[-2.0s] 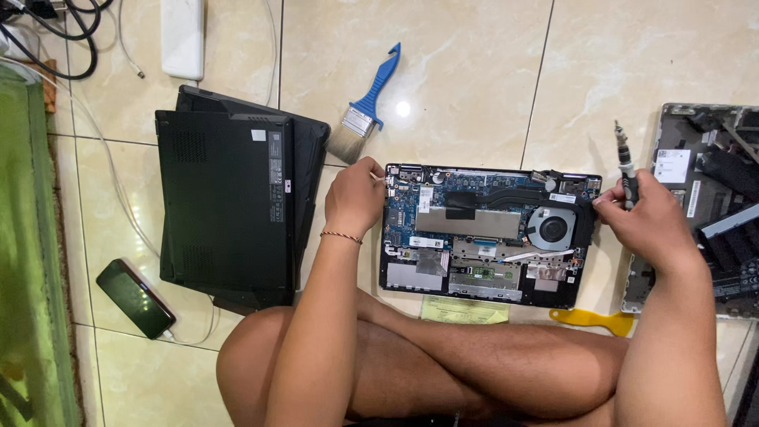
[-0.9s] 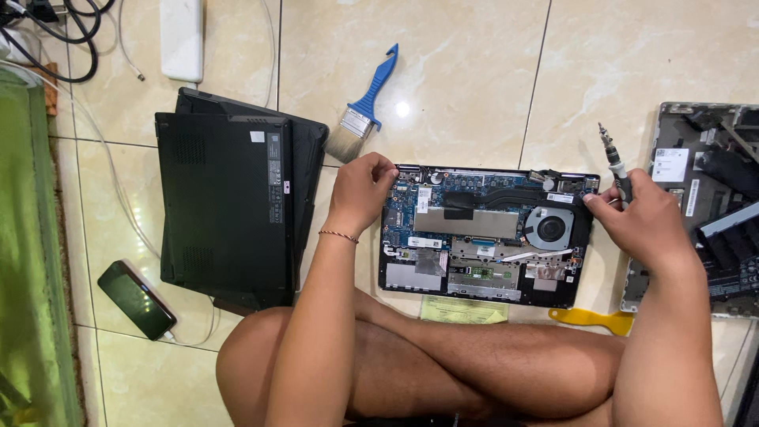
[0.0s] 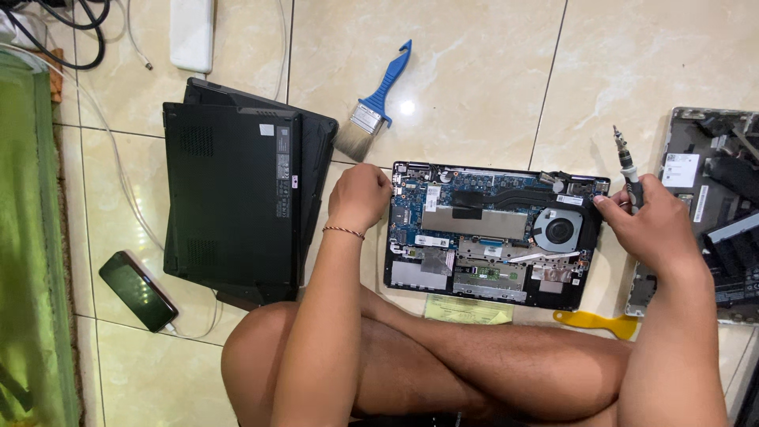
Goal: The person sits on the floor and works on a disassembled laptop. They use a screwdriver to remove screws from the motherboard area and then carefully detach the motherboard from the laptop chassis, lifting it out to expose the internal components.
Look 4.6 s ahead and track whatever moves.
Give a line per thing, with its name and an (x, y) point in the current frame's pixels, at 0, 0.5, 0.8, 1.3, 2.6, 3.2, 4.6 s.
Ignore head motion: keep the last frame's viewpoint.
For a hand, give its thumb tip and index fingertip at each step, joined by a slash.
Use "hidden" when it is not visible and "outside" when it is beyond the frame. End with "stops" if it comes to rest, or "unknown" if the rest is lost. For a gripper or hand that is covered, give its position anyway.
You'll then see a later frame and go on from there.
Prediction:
precision screwdriver: (627, 167) (631, 175) (636, 172) (647, 170) (635, 141) (528, 178) (505, 144)
left hand: (381, 186)/(389, 197) (380, 193)/(390, 202) (381, 191)/(390, 199) (390, 189)/(395, 198) (466, 236)/(471, 240) (475, 235)/(481, 230) (471, 238)/(472, 228)
right hand: (601, 199)/(626, 209) (597, 217)/(628, 210) (601, 211)/(629, 206) (609, 209)/(635, 205) (635, 166)/(640, 152) (538, 190)/(542, 186) (489, 255)/(489, 242)

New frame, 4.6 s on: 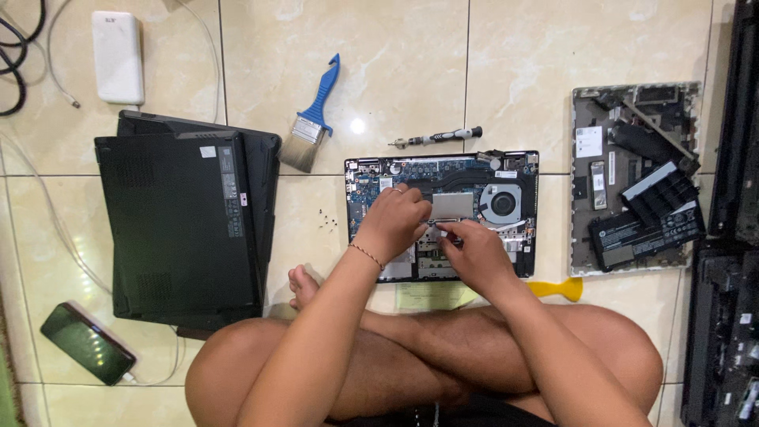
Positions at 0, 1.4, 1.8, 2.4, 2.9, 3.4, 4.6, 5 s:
left hand: (423, 227)/(422, 217) (427, 222)/(426, 212) (426, 223)/(426, 214) (433, 264)/(426, 231) (446, 272)/(428, 227) (434, 266)/(429, 224) (439, 267)/(433, 230) (434, 268)/(433, 231)

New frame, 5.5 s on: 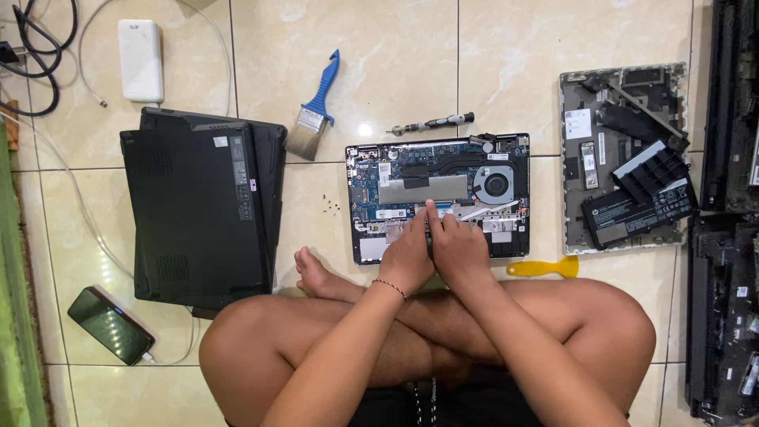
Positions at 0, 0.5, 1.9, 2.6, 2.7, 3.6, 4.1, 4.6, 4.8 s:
left hand: (431, 254)/(428, 210) (427, 251)/(425, 210) (424, 204)/(419, 200) (409, 190)/(412, 185) (408, 188)/(410, 184) stops
right hand: (436, 240)/(431, 208) (441, 237)/(432, 206) (431, 216)/(435, 209) (427, 212)/(432, 211) (428, 210)/(432, 210) (429, 215)/(432, 207) (431, 212)/(432, 203) (422, 213)/(432, 200) (429, 209)/(433, 198)

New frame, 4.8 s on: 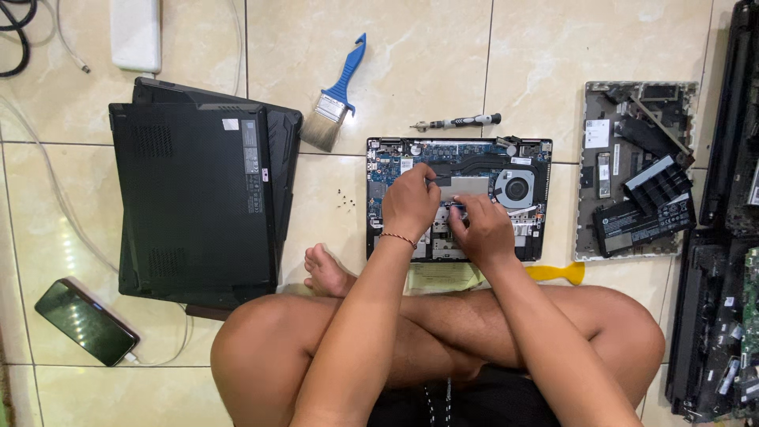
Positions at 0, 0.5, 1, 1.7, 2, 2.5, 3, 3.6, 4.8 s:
left hand: (430, 184)/(432, 179) (431, 186)/(432, 180) (452, 207)/(450, 205) (459, 201)/(451, 202) (459, 201)/(450, 203) (453, 211)/(450, 211) (459, 248)/(451, 211) (446, 241)/(450, 212) (408, 218)/(418, 181)
right hand: (452, 208)/(457, 198) (448, 213)/(446, 204) (494, 213)/(494, 208) (467, 205)/(474, 198) (465, 208)/(470, 202) (477, 221)/(476, 210) (465, 232)/(467, 209) (468, 222)/(470, 211) (472, 220)/(474, 223)

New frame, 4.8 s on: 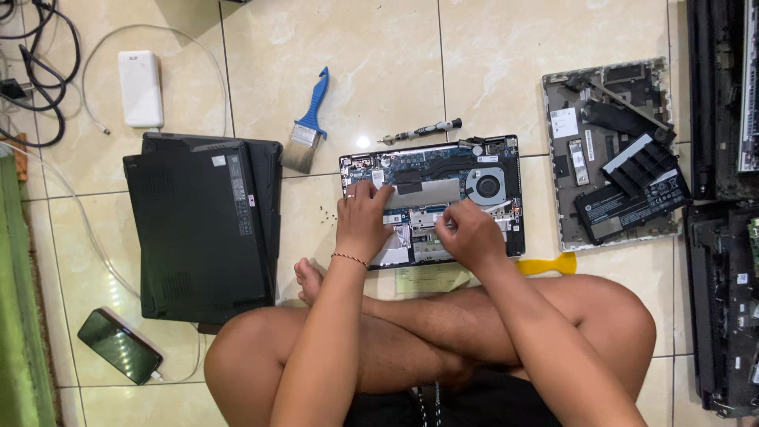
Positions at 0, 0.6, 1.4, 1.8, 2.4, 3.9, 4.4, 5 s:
left hand: (383, 227)/(387, 191) (363, 202)/(359, 184) (325, 217)/(329, 199) (336, 192)/(338, 190) (333, 195)/(338, 201) (336, 196)/(341, 200) (331, 181)/(338, 162) (330, 179)/(340, 146)
right hand: (441, 221)/(444, 224) (432, 220)/(432, 210) (445, 199)/(442, 174) (420, 199)/(419, 153) (369, 225)/(367, 207) (371, 219)/(372, 210) (369, 221)/(373, 220) (387, 197)/(389, 160)

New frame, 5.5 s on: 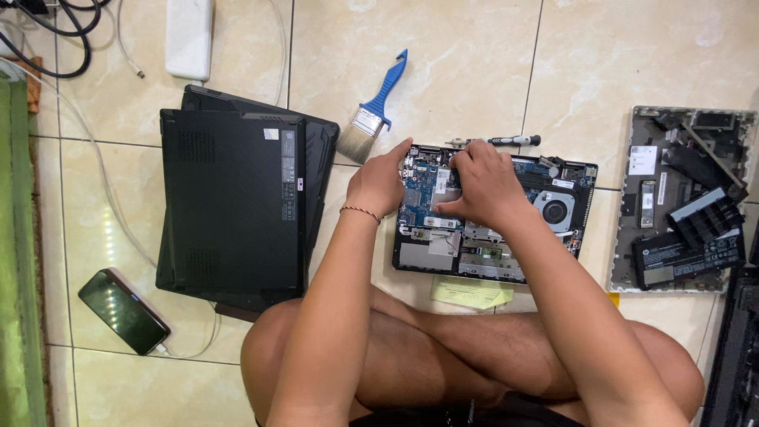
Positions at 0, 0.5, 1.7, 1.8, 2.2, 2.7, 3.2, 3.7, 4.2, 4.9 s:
left hand: (394, 178)/(408, 144) (395, 179)/(408, 142) (411, 188)/(411, 158) (411, 190)/(411, 158) (412, 189)/(410, 158) (413, 192)/(412, 163) (409, 188)/(411, 161) (413, 193)/(413, 166) (410, 190)/(408, 161) (407, 191)/(403, 165)
right hand: (438, 207)/(454, 166) (439, 210)/(457, 170) (458, 195)/(466, 163) (480, 191)/(488, 158) (600, 189)/(609, 167) (568, 196)/(572, 183) (570, 181)/(573, 176) (603, 206)/(602, 189) (599, 198)/(599, 187) (599, 187)/(600, 174)

